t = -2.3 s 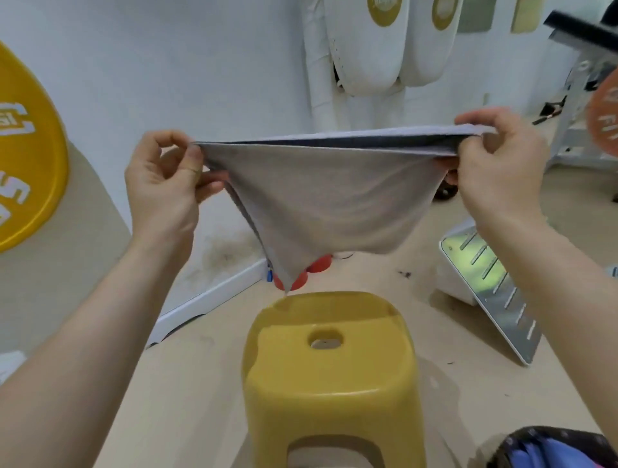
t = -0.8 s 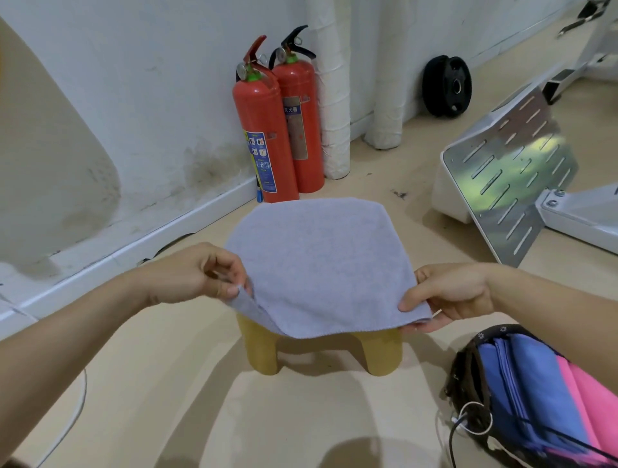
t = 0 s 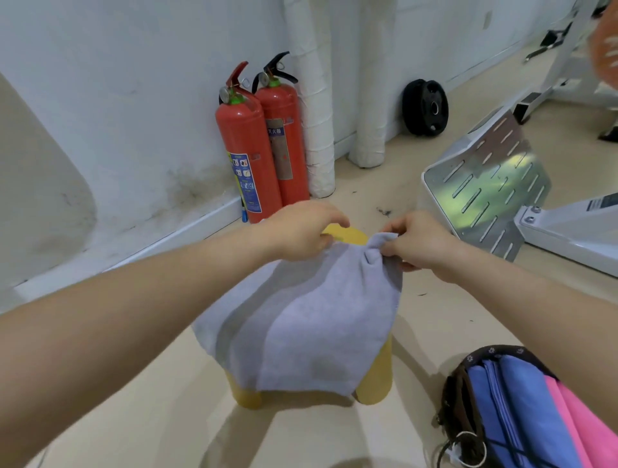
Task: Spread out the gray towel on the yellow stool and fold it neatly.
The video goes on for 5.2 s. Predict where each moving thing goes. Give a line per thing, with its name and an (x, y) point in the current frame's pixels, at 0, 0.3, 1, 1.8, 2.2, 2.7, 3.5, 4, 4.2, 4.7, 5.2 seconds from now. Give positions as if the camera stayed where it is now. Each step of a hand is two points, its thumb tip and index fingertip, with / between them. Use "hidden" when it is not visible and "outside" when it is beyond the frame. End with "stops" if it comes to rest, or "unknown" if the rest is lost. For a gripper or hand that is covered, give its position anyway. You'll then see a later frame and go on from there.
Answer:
gray towel: (307, 317) (317, 306) (295, 237) (293, 270) (295, 275) (292, 277) (293, 276) (288, 281) (291, 280) (291, 287) (292, 285)
left hand: (329, 238)/(345, 225) (306, 245)/(300, 237) (184, 175)/(202, 165) (184, 278)/(198, 277) (182, 301)/(192, 297) (185, 303)/(186, 301) (205, 316)/(226, 306) (250, 336)/(250, 314) (241, 330)/(247, 321) (219, 270)/(216, 267) (224, 274)/(225, 268)
right hand: (376, 249)/(373, 247) (404, 231)/(404, 235) (373, 160)/(363, 153) (399, 276)/(400, 280) (398, 292)/(400, 299) (394, 308)/(393, 308) (382, 293)/(371, 297) (361, 282)/(358, 282) (320, 313)/(324, 304) (354, 248)/(363, 235) (366, 247)/(378, 260)

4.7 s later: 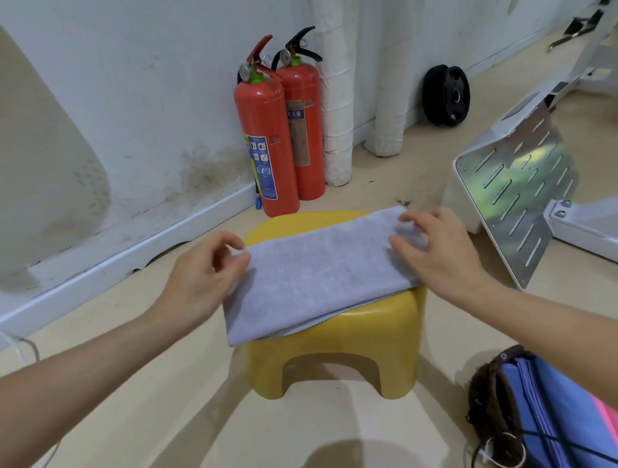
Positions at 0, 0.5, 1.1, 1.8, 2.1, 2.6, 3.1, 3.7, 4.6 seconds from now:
gray towel: (323, 275) (323, 273) (290, 264) (315, 258) (333, 233) (336, 234) (347, 246) (340, 273) (336, 260)
left hand: (249, 254)/(245, 251) (252, 259)/(252, 252) (234, 265)/(233, 258) (272, 216)/(279, 158) (392, 268)/(384, 198) (350, 287)/(374, 241) (314, 292)/(346, 263) (349, 271)/(352, 239) (337, 299)/(316, 305)
right hand: (391, 236)/(399, 222) (402, 234)/(414, 249) (349, 251)/(341, 215) (331, 191)/(326, 199) (376, 230)/(375, 219) (354, 226)/(365, 206) (380, 239)/(383, 209) (345, 250)/(340, 226) (340, 299)/(327, 290)

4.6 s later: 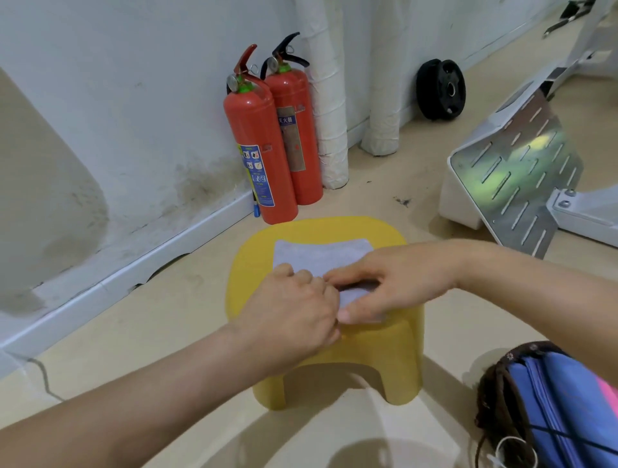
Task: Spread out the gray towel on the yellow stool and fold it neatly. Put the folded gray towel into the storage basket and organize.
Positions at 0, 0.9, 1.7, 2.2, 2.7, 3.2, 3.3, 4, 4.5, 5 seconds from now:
gray towel: (326, 270) (325, 252) (322, 262) (331, 284) (470, 316) outside outside outside (608, 395) outside
left hand: (329, 310)/(309, 317) (299, 239)/(301, 238) (300, 248)/(277, 255) (304, 263)/(308, 250) (470, 248)/(444, 246) outside outside (601, 463)/(593, 407) (602, 466)/(609, 390) (600, 465)/(606, 383)
right hand: (331, 311)/(319, 301) (356, 235)/(357, 235) (354, 242)/(363, 253) (325, 292)/(329, 275) (489, 319)/(462, 335) outside outside outside (613, 411)/outside outside

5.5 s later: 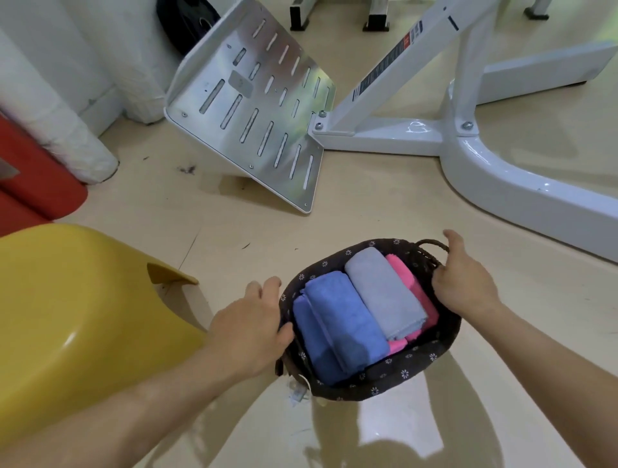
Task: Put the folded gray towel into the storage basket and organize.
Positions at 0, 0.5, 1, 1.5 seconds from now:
gray towel: (384, 292) (373, 245) (96, 138) outside
dark wicker storage basket: (367, 319) (353, 277) (43, 214) outside
left hand: (291, 318)/(279, 284) (227, 283)/(235, 301) outside outside
right hand: (444, 269)/(447, 235) (446, 198)/(437, 212) (200, 28)/(240, 79) outside

